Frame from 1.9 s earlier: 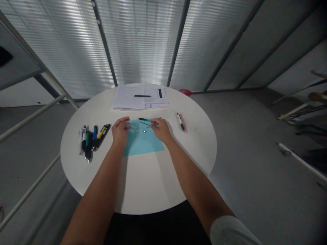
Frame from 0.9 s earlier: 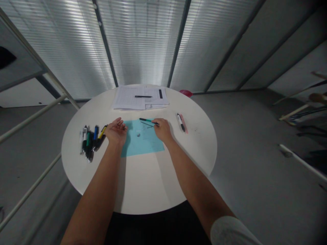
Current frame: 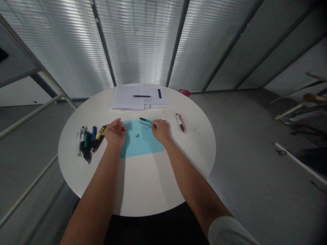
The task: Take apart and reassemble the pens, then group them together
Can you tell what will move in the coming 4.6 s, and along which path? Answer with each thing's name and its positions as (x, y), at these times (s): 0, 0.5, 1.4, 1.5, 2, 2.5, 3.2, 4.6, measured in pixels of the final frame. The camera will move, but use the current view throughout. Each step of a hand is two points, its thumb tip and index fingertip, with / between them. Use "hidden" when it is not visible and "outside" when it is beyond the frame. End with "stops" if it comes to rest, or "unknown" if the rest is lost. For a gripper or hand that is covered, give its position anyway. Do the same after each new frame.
green pen with black grip: (149, 122) (152, 121) (155, 117) (155, 117) (155, 116) (158, 115) (150, 123) (147, 125)
left hand: (116, 124)/(118, 120) (117, 125)/(118, 121) (118, 126)/(119, 122) (118, 126)/(119, 122) (120, 125)/(121, 122) (132, 132)/(134, 126) (135, 126)/(135, 125) (140, 127)/(137, 125)
right hand: (154, 127)/(150, 124) (157, 124)/(152, 121) (161, 116)/(158, 118) (158, 118)/(158, 117) (158, 117)/(153, 122) (160, 117)/(158, 119) (153, 125)/(148, 122) (149, 127)/(144, 124)

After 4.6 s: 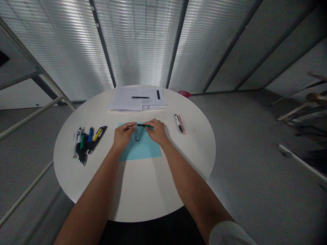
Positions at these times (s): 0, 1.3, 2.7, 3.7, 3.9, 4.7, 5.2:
green pen with black grip: (146, 126) (159, 115) (148, 126) (146, 124) (144, 127) (144, 126) (153, 116)
thin ink refill: (143, 126) (143, 126) (143, 126) (126, 121) (121, 120) (127, 120) hidden
left hand: (137, 127)/(135, 125) (132, 129)/(134, 124) (133, 129)/(134, 125) (130, 121)/(131, 123) (124, 119)/(125, 121) (132, 122)/(133, 122) (133, 128)/(135, 125)
right hand: (147, 128)/(143, 124) (157, 118)/(157, 116) (147, 128)/(149, 128) (143, 125)/(141, 122) (139, 128)/(139, 126) (140, 127)/(140, 124) (152, 118)/(149, 118)

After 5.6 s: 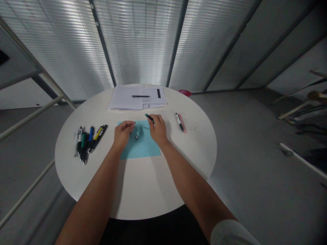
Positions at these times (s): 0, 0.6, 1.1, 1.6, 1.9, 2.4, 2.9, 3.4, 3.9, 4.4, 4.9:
green pen with black grip: (151, 119) (149, 127) (146, 126) stops
small pen spring: (146, 128) hidden hidden hidden (137, 123) (137, 124) (137, 124) hidden hidden hidden hidden
left hand: (133, 128)/(136, 124) (133, 128)/(135, 124) (140, 129)/(141, 126) (138, 125)/(138, 125) (133, 123)/(132, 123) (134, 123)/(133, 123) (135, 123)/(134, 123) (136, 124)/(136, 124) stops
right hand: (150, 119)/(149, 117) (146, 128)/(148, 128) (141, 127)/(140, 126) (142, 126)/(141, 124) stops

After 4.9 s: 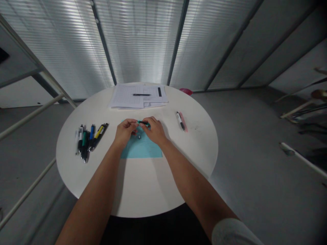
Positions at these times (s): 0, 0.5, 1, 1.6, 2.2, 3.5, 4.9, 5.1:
silver pen tip: (139, 137) hidden hidden (133, 125) (135, 122) (138, 124) hidden hidden
left hand: (138, 125)/(137, 122) (139, 135)/(140, 133) (140, 135)/(141, 134) (131, 121)/(133, 121) (134, 121)/(134, 121) (139, 125)/(138, 124) stops

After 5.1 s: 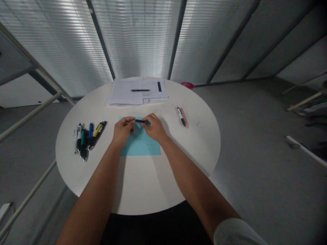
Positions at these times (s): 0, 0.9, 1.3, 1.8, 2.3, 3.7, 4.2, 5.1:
green pen with black grip: (144, 122) (141, 122) (140, 121) (140, 121) (139, 120) (140, 117) (159, 119) (158, 116)
silver pen tip: hidden hidden hidden hidden (127, 117) hidden (147, 126) (148, 116)
left hand: (136, 122)/(135, 119) (133, 120)/(132, 115) (133, 119)/(131, 117) (133, 119)/(132, 117) (129, 117)/(128, 115) (129, 117)/(128, 115) (135, 127)/(138, 122) (131, 126)/(135, 123)
right hand: (144, 123)/(142, 123) (141, 122)/(140, 119) (142, 121)/(141, 123) (140, 123)/(141, 120) (140, 124)/(142, 120) (148, 114)/(149, 112) (171, 105)/(165, 116) (150, 115)/(153, 115)

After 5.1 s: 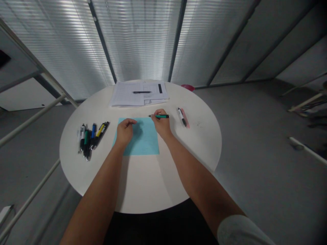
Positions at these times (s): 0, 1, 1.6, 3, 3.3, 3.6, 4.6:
green pen with black grip: (159, 116) (159, 119) (157, 118) hidden hidden hidden (179, 120)
silver pen tip: (150, 116) (151, 125) (158, 133) hidden hidden hidden (184, 129)
left hand: (132, 126)/(137, 123) (131, 126)/(136, 124) (132, 126)/(136, 124) (132, 126)/(137, 124) (132, 126)/(137, 124) (132, 126)/(137, 124) (117, 129)/(114, 124)
right hand: (151, 115)/(154, 115) (153, 119)/(151, 124) (154, 114)/(156, 106) (177, 117)/(173, 110) (178, 117)/(173, 113) (177, 116)/(173, 112) (153, 123)/(148, 122)

